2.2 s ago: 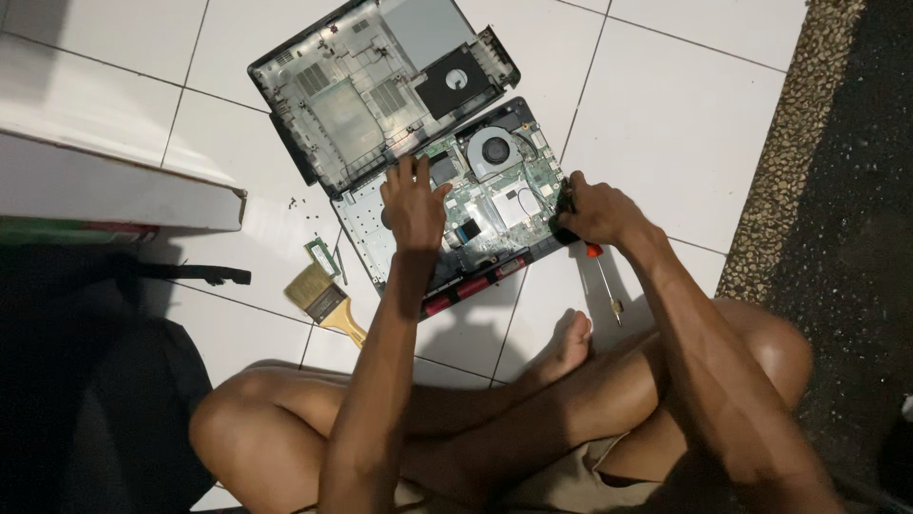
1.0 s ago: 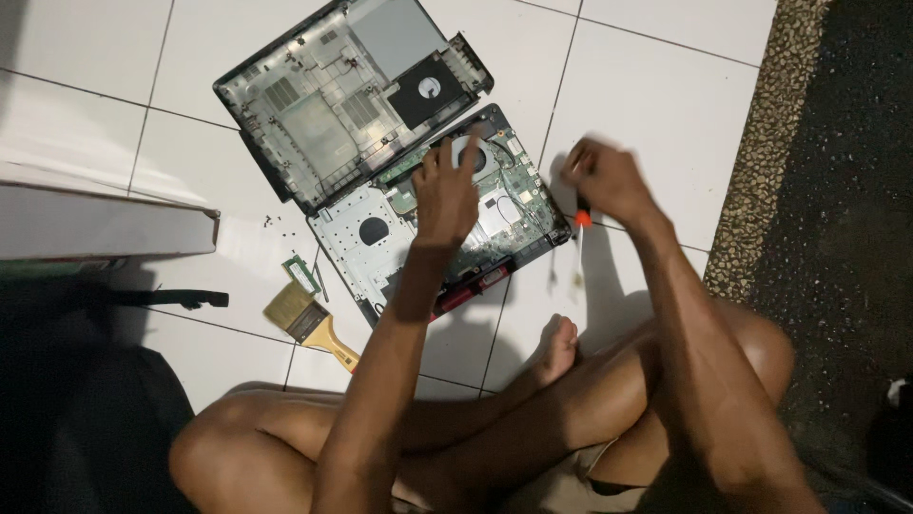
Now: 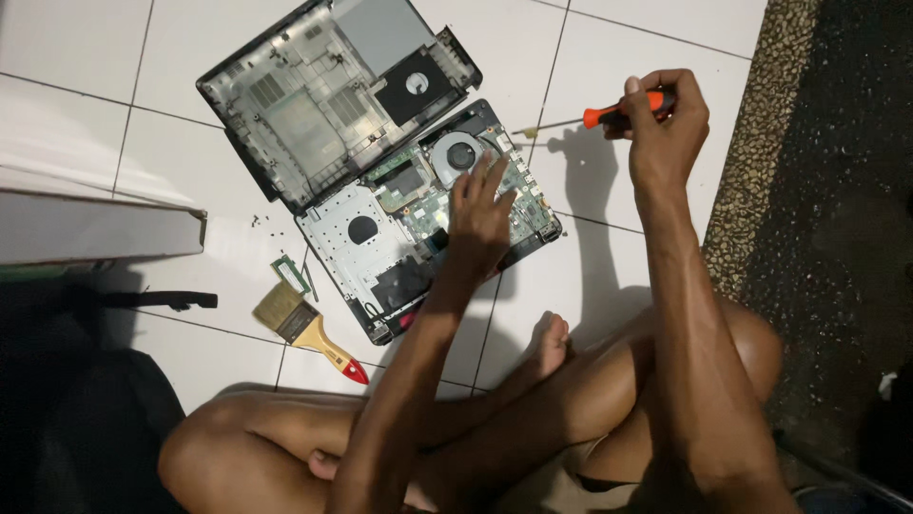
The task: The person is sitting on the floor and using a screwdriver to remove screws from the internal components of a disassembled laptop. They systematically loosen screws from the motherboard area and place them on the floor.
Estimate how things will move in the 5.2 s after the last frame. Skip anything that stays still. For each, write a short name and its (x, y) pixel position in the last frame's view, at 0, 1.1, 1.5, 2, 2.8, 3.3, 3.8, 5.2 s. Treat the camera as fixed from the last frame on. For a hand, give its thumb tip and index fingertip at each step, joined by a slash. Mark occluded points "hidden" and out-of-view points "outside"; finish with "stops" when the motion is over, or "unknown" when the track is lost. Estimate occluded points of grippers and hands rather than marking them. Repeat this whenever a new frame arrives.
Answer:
orange and black screwdriver: (593, 117) (591, 132) (585, 143) (580, 147) (576, 150) (577, 153) (600, 148) (585, 195)
thin antenna wires: hidden hidden hidden (558, 261) (546, 308) (540, 311) (532, 301) (532, 301)
left hand: (492, 199)/(513, 195) (500, 223)/(513, 209) (499, 217)/(520, 205) (547, 284)/(545, 288) (535, 368)/(546, 341) (503, 346)/(490, 358) (491, 284)/(482, 290) (538, 287)/(537, 256)
right hand: (631, 80)/(639, 89) (624, 92)/(631, 98) (612, 104)/(620, 109) (604, 108)/(610, 110) (601, 110)/(605, 113) (602, 112)/(607, 113) (633, 108)/(636, 111) (586, 183)/(600, 165)

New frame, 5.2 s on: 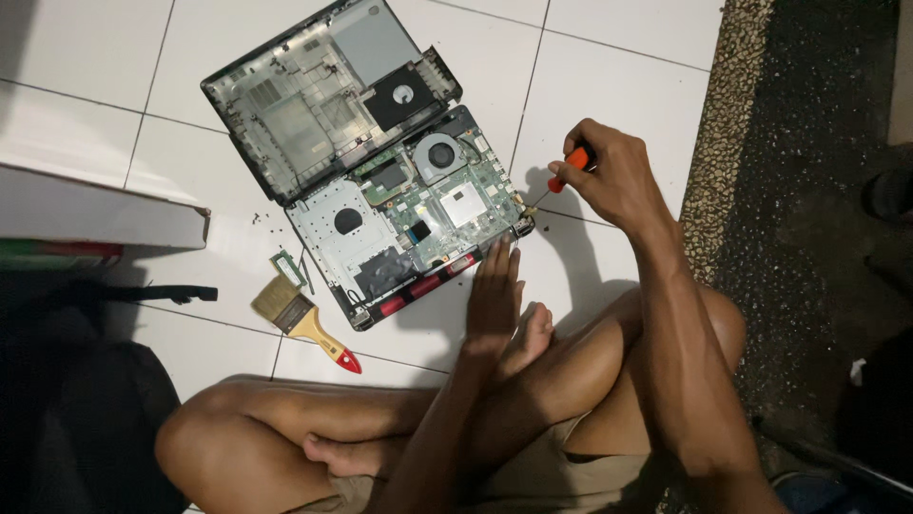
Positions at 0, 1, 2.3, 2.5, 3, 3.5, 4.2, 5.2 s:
orange and black screwdriver: (556, 183) (543, 171) (537, 159) (537, 160) (537, 163) (539, 161) (536, 163) (533, 155)
red and black laptop battery: (427, 284) (427, 284) (427, 284) (431, 284) (432, 279) (429, 276) (240, 290) (271, 309)
left hand: (520, 281)/(517, 249) (519, 284)/(517, 252) (450, 282)/(441, 260) (447, 285)/(431, 265) (442, 287)/(429, 269) (443, 280)/(424, 268) (266, 292)/(247, 300) (317, 282)/(313, 275)
right hand: (557, 171)/(569, 155) (542, 156)/(561, 143) (543, 129)/(558, 123) (539, 133)/(555, 127) (542, 136)/(558, 131) (549, 131)/(562, 125) (537, 137)/(554, 127) (539, 132)/(554, 124)

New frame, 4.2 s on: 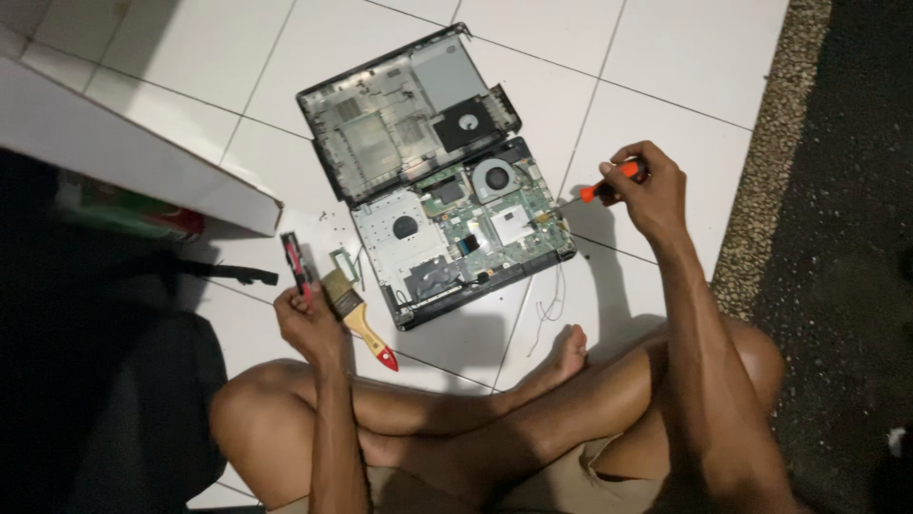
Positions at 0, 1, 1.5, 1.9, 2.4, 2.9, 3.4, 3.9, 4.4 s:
orange and black screwdriver: (588, 193) (586, 185) (583, 182) (580, 180) (582, 169) (584, 164) (583, 159) stops
red and black laptop battery: (301, 277) (323, 299) stops
left hand: (319, 284)/(301, 289) (368, 280)/(366, 273) (478, 257)/(471, 236) (434, 270)/(428, 259) (454, 274)/(440, 244) (498, 261)/(493, 236) (517, 258)/(508, 225) (510, 254)/(503, 223) (507, 257)/(501, 223)
right hand: (592, 169)/(607, 162) (594, 165)/(608, 160) (587, 168)/(601, 161) (584, 166)/(598, 159) (592, 156)/(609, 144) (593, 155)/(609, 138) (593, 150)/(610, 134) (583, 145)/(602, 133) (584, 152)/(603, 139)

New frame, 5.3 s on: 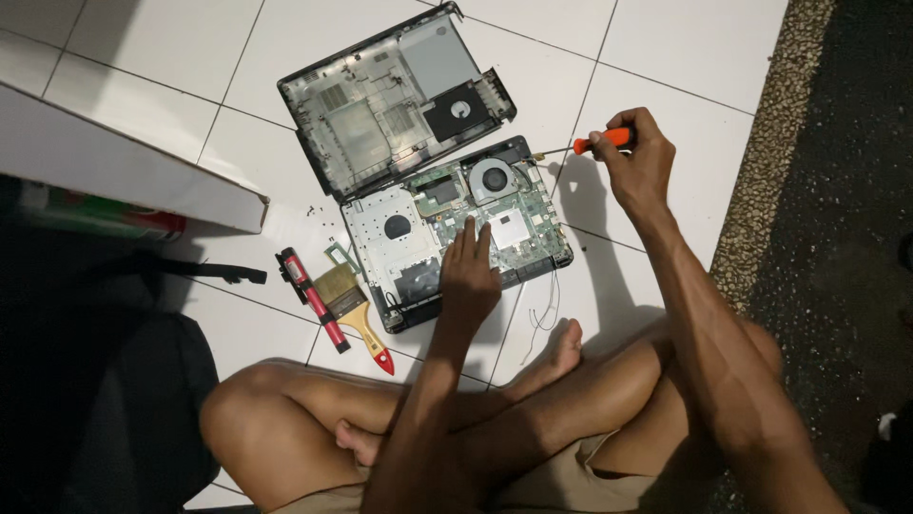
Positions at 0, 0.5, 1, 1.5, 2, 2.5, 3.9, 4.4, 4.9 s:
orange and black screwdriver: (582, 146) (576, 147) (575, 149) (554, 147) (513, 117) (542, 136) (550, 134) (561, 139) (553, 140)
left hand: (494, 268)/(488, 228) (501, 265)/(499, 220) (500, 263)/(499, 221) (495, 264)/(498, 221) (490, 260)/(495, 220) (478, 244)/(494, 217) (488, 262)/(493, 223) stops
right hand: (593, 135)/(611, 126) (585, 138)/(603, 130) (583, 142)/(602, 133) (536, 145)/(555, 143) (511, 152)/(508, 135) (548, 126)/(548, 125) (563, 132)/(546, 104) (568, 126)/(579, 126) (573, 140)/(552, 120)

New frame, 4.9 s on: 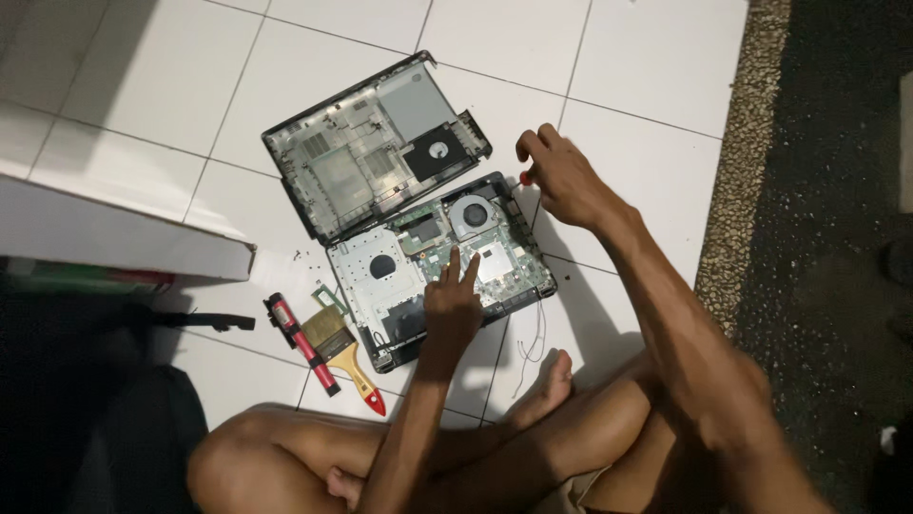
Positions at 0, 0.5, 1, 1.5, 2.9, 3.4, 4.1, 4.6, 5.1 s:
right hand: (545, 178)/(524, 160) (528, 180)/(511, 176) (533, 177)/(529, 146) (529, 182)/(512, 167) (523, 176)/(523, 162) (540, 174)/(523, 159) (555, 178)/(530, 160) (551, 174)/(536, 156) (540, 184)/(542, 157)

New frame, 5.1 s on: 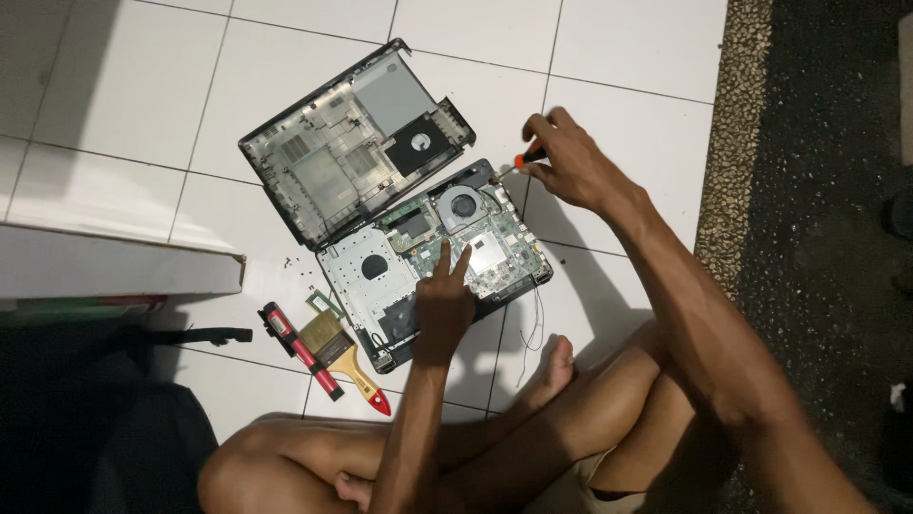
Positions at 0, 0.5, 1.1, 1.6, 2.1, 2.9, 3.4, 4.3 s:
orange and black screwdriver: (522, 161) (522, 159) (495, 203) (561, 195) (554, 200) (554, 193) (489, 210) (484, 215)
left hand: (462, 295)/(469, 251) (461, 293)/(470, 251) (433, 253)/(436, 238) (314, 282)/(321, 284) (303, 285)/(301, 286) (452, 290)/(417, 256) (459, 276)/(444, 244) (465, 279)/(445, 238)
right hand: (525, 169)/(525, 142) (526, 156)/(530, 138) (511, 195)/(505, 174) (573, 191)/(582, 165) (568, 187)/(575, 166) (572, 170)/(579, 148) (500, 197)/(510, 179) (491, 202)/(504, 189)

